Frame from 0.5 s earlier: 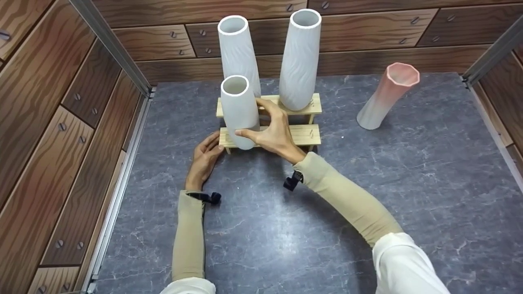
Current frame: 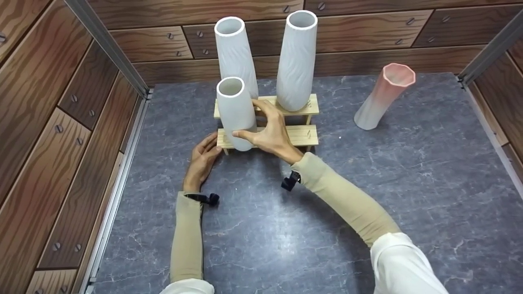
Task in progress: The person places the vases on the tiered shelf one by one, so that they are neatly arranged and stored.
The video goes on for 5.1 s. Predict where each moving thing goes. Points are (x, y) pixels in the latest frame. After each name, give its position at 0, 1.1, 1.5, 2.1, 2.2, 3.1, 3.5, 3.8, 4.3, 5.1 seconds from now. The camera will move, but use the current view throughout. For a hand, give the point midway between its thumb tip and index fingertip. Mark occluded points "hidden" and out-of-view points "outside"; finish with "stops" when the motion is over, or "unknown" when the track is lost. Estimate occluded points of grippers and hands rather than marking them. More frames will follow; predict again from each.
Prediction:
right hand: (247, 122) (249, 122) (261, 119) (298, 116) (301, 115) (357, 113) (375, 113) (386, 112) (393, 111) (388, 104)

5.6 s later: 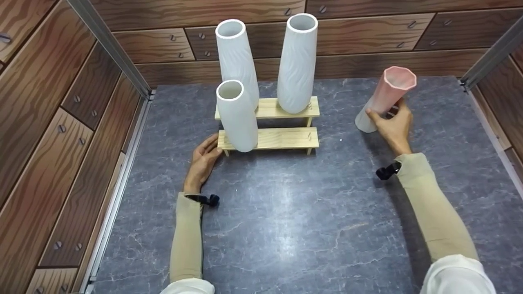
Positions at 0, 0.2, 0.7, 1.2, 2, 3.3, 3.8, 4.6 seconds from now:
pink and white faceted vase: (384, 100) (384, 99) (387, 97) (381, 97) (360, 103) (311, 112) (302, 113) (295, 113)
right hand: (381, 109) (381, 109) (383, 108) (375, 109) (357, 116) (311, 124) (303, 125) (297, 126)

